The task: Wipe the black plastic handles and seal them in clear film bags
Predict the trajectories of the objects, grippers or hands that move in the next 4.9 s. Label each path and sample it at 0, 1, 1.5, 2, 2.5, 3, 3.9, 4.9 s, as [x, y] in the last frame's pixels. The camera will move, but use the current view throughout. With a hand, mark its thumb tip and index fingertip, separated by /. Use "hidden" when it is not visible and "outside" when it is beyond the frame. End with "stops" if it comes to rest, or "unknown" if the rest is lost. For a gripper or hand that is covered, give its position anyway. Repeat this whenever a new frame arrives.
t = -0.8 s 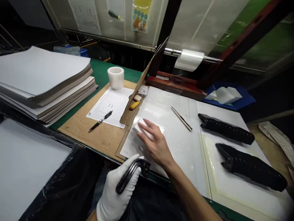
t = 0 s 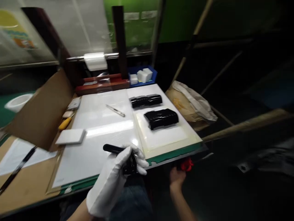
black curved plastic handle: [123, 153] [90, 168] [76, 174] [71, 166] [60, 160] [97, 143] [102, 140] [101, 143]
clear film sheet: hidden hidden hidden hidden [97, 104] [99, 138] [106, 136] [103, 138]
roll of clear film: [96, 61] [96, 61] [96, 61] [96, 61] [86, 62] [93, 61] stops

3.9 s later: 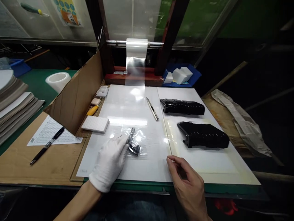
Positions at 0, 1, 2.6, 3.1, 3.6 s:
white sponge block: [96, 124] [96, 124] [146, 180] [121, 220] [132, 187]
black curved plastic handle: hidden [118, 195] hidden [126, 186] [115, 209]
left hand: [126, 147]/[130, 136] [94, 196]/[114, 213] unknown
right hand: [168, 161]/[167, 158] [141, 185]/[138, 194] [135, 207]/[124, 193] [130, 203]/[121, 187] [131, 200]/[119, 190]

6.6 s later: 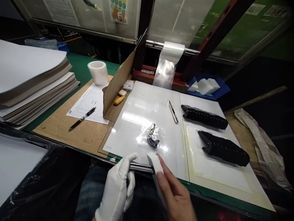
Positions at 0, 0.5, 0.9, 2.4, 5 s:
white sponge block: [157, 172] [155, 159] [147, 168] [134, 157] [124, 118]
black curved plastic handle: [137, 168] [137, 173] [133, 181] [123, 177] [190, 194]
left hand: [130, 154]/[137, 157] [143, 170]/[146, 176] [139, 165]/[141, 184] [132, 170]/[134, 160] [210, 175]/[213, 185]
right hand: [156, 172]/[153, 159] [155, 174]/[147, 160] [154, 174]/[146, 160] [132, 174]/[122, 161] unknown

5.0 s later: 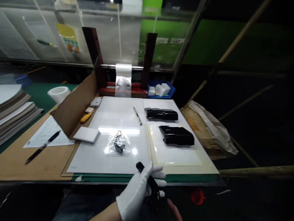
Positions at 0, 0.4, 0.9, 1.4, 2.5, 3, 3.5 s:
black curved plastic handle: [151, 183] [126, 131] [124, 130] [126, 131] [126, 131] [126, 131] [123, 130]
silver utility knife: [137, 116] [137, 116] [137, 116] [136, 111] [136, 107] [132, 112] [133, 112]
left hand: [152, 158]/[163, 167] [115, 157]/[118, 144] [107, 143]/[108, 133] [123, 133]/[126, 126] [120, 115]/[119, 103] [119, 111]/[120, 107] [113, 141]/[116, 143]

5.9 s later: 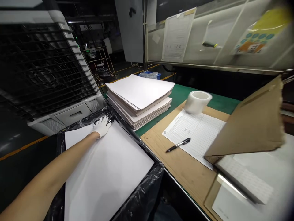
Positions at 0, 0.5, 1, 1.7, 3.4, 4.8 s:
white sponge block: [243, 179] [243, 179] [243, 179] [243, 179] outside hidden
black curved plastic handle: [104, 121] [104, 129] stops
left hand: [111, 125]/[109, 120] outside/[217, 209] unknown

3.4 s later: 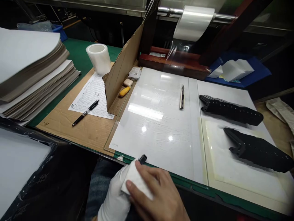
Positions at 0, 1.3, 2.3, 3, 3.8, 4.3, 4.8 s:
white sponge block: [136, 182] hidden [154, 177] [160, 159] [149, 166] [174, 184] [128, 184]
black curved plastic handle: [142, 161] [140, 158] [138, 179] [140, 167] [133, 180] [138, 178] hidden
left hand: [135, 177]/[140, 164] [121, 153]/[127, 149] [139, 164]/[137, 152] [139, 159]/[147, 175] [140, 166]/[143, 188] [141, 181]/[145, 176] unknown

